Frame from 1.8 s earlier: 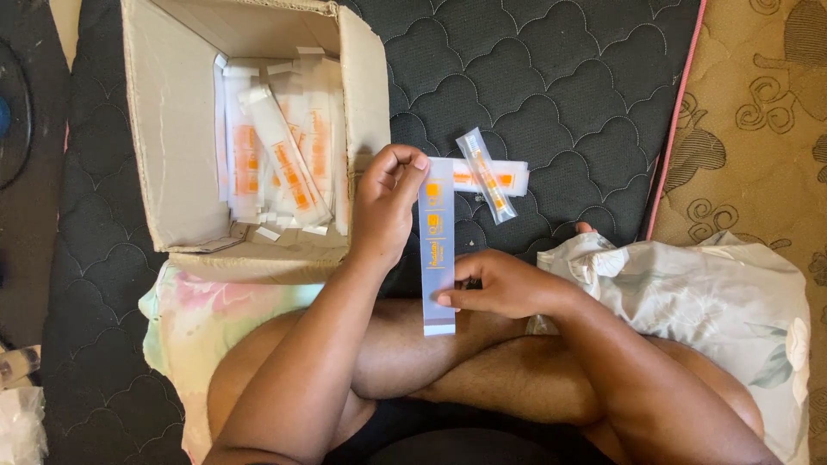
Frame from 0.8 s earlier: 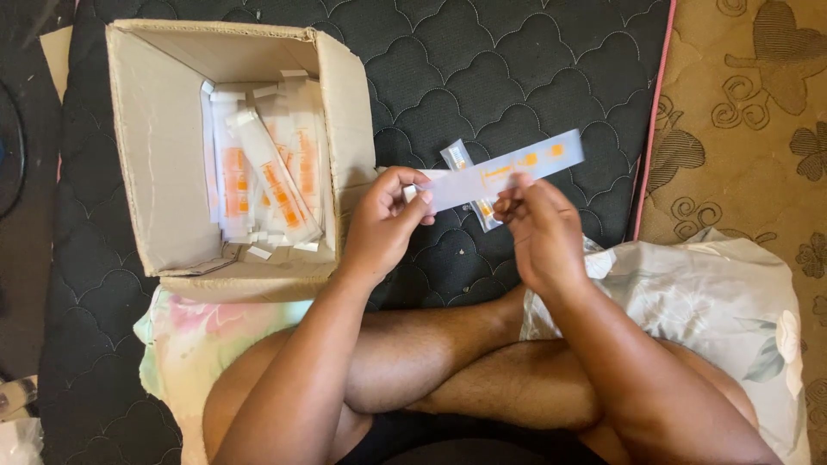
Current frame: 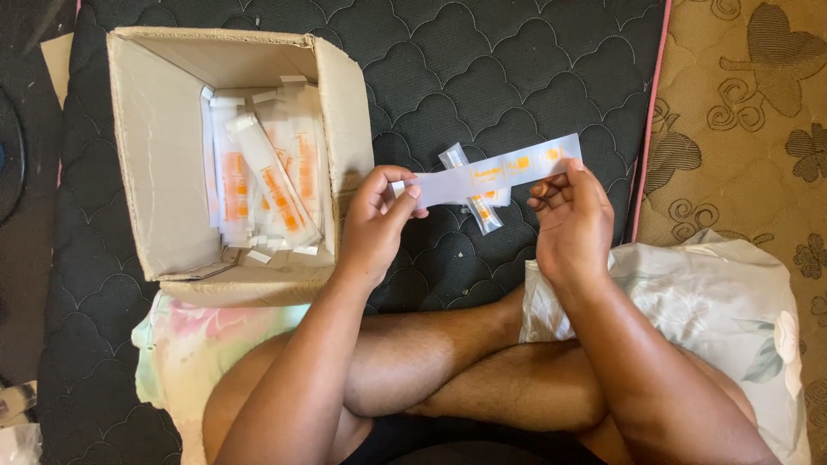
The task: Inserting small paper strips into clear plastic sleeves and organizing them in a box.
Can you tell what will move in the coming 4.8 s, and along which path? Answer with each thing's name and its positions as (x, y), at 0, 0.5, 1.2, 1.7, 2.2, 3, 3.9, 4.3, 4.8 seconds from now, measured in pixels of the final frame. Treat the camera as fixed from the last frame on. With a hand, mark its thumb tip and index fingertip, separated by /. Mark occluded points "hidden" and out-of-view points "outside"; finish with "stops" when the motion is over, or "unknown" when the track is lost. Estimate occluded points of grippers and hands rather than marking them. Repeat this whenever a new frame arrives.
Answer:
clear plastic sleeve with orange print: (488, 174) (444, 205) (450, 239) (403, 224) (407, 225) (506, 199) (491, 163) (481, 160) (471, 170)
left hand: (413, 191)/(413, 182) (418, 192)/(417, 186) (445, 205)/(439, 213) (383, 165)/(382, 175) (390, 165)/(388, 174) (456, 213)/(457, 214) (402, 189)/(404, 193) (392, 181)/(387, 182) (393, 175)/(387, 178)
right hand: (577, 164)/(561, 180) (512, 189)/(517, 165) (460, 230)/(461, 242) (426, 299)/(422, 297) (427, 309)/(424, 307) (471, 215)/(468, 232) (560, 173)/(554, 183) (558, 172)/(558, 177) (538, 181)/(553, 169)

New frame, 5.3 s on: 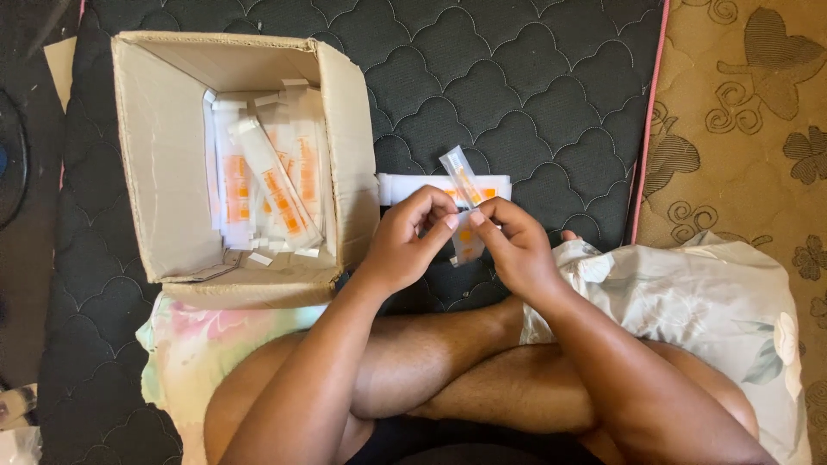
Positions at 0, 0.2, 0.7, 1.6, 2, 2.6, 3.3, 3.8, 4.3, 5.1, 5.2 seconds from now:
clear plastic sleeve with orange print: (465, 244) (460, 248) (435, 247) (424, 254) (494, 201) (486, 181) (483, 170) (484, 169) (494, 212) (462, 176) (460, 175)
left hand: (456, 215)/(456, 215) (455, 213)/(457, 224) (424, 191)/(427, 199) (398, 173)/(411, 180) (465, 223)/(456, 193) (413, 189)/(415, 176) (403, 181)/(406, 175) (402, 176)/(405, 173) (448, 217)/(454, 204) (391, 183)/(386, 178) (389, 183)/(384, 178)
right hand: (471, 218)/(464, 231) (471, 218)/(469, 238) (441, 250)/(444, 255) (429, 324)/(421, 325) (474, 209)/(471, 231) (506, 191)/(496, 203) (568, 177)/(554, 183) (565, 175)/(546, 181) (463, 213)/(454, 232) (518, 187)/(514, 188) (530, 183)/(529, 183)

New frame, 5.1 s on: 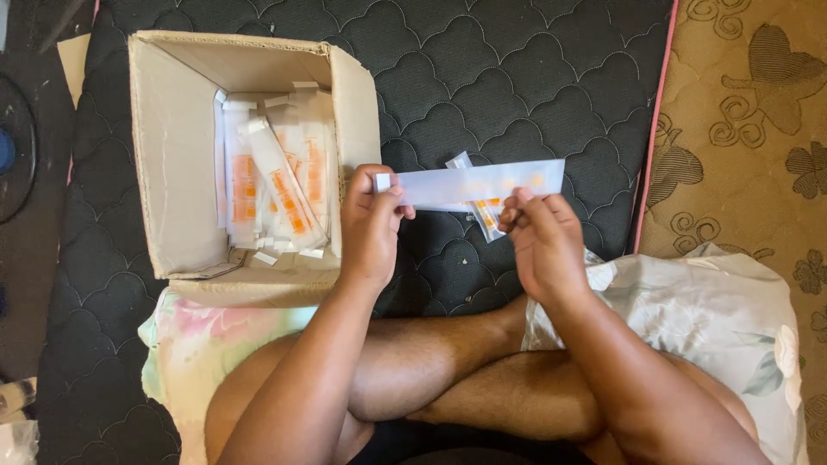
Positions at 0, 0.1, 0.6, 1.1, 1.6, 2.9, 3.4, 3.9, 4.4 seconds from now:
clear plastic sleeve with orange print: (470, 183) (469, 182) (456, 190) (448, 217) (462, 241) (413, 240) (478, 217) (500, 202) (492, 177)
left hand: (400, 188)/(396, 183) (398, 188)/(393, 183) (386, 185)/(384, 179) (448, 210)/(449, 207) (461, 220)/(456, 232) (399, 173)/(401, 185) (433, 192)/(446, 208) (452, 218)/(453, 230) (399, 203)/(400, 212)
right hand: (525, 195)/(521, 196) (537, 191)/(536, 192) (545, 190)/(544, 188) (469, 229)/(469, 214) (474, 228)/(473, 238) (430, 319)/(429, 320) (469, 234)/(461, 252) (487, 218)/(478, 236) (564, 186)/(553, 197)

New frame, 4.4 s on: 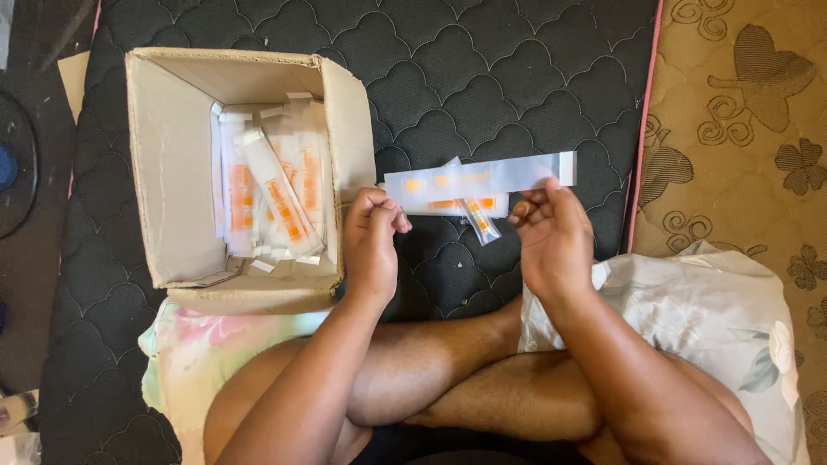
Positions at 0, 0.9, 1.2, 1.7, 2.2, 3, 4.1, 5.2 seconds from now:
clear plastic sleeve with orange print: (481, 178) (461, 218) (469, 238) (466, 259) (446, 289) (430, 252) (469, 250) (471, 193)
left hand: (391, 205)/(392, 215) (392, 244)/(391, 247) (393, 257)/(397, 261) (391, 282)/(389, 280) (432, 281)/(438, 276) (410, 176)/(419, 177) (424, 248)/(423, 240) (402, 210)/(406, 207)
right hand: (551, 185)/(541, 196) (527, 217)/(527, 218) (529, 235)/(530, 237) (524, 262)/(528, 259) (458, 298)/(459, 282) (445, 285)/(450, 286) (443, 274)/(442, 285) (561, 193)/(544, 197)

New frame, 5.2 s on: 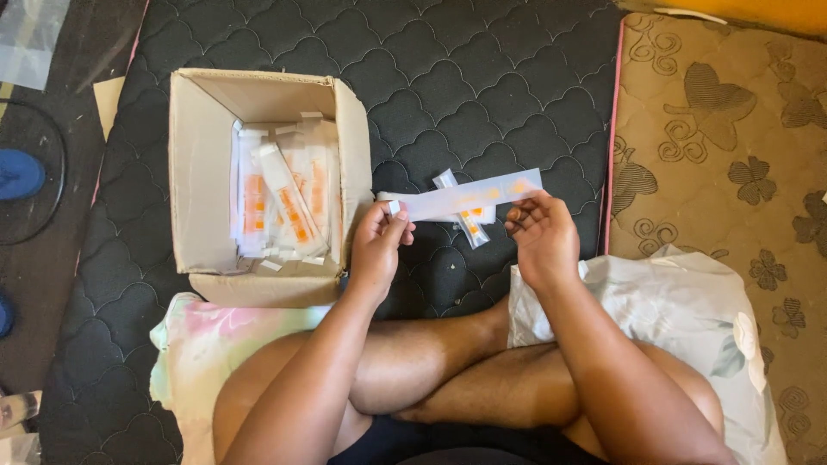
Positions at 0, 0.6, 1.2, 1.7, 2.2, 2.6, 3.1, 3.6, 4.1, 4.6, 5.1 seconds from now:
clear plastic sleeve with orange print: (464, 196) (464, 203) (463, 199) (442, 176) (478, 248) (474, 243) (479, 223) (479, 213) (474, 206) (461, 208) (432, 251)
left hand: (403, 211)/(407, 210) (403, 210)/(408, 208) (403, 207)/(407, 195) (413, 215)/(420, 208) (434, 253)/(447, 253) (439, 253)/(436, 246) (422, 235)/(419, 231) (417, 224)/(414, 222) (413, 221)/(409, 218) (408, 219)/(404, 218) (430, 227)/(433, 229)
right hand: (542, 196)/(527, 200) (536, 200)/(525, 206) (537, 196)/(528, 199) (495, 233)/(483, 235) (463, 251)/(458, 253) (449, 243)/(445, 256) (472, 231)/(473, 234) (490, 220)/(491, 225) (520, 200)/(518, 205) (514, 199)/(513, 187) (440, 232)/(444, 216)

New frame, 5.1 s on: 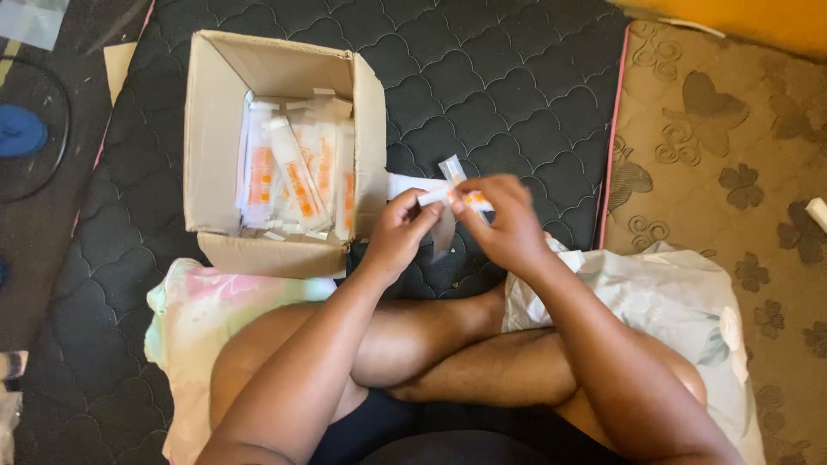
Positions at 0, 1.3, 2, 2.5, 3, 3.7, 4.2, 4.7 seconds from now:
clear plastic sleeve with orange print: (442, 226) (460, 230) (455, 234) (466, 232) (479, 200) (482, 196) (476, 182) (470, 175)
left hand: (442, 201)/(444, 204) (458, 160)/(455, 171) (453, 161)/(449, 171) (440, 227)/(440, 235) (454, 239)/(455, 246) (416, 226)/(420, 233) (402, 211)/(402, 216) (399, 202)/(398, 209)
right hand: (451, 208)/(456, 193) (465, 291)/(464, 287) (458, 312)/(456, 295) (459, 251)/(452, 245) (460, 234)/(452, 223) (504, 200)/(494, 205) (532, 176)/(523, 179) (537, 164)/(530, 168)

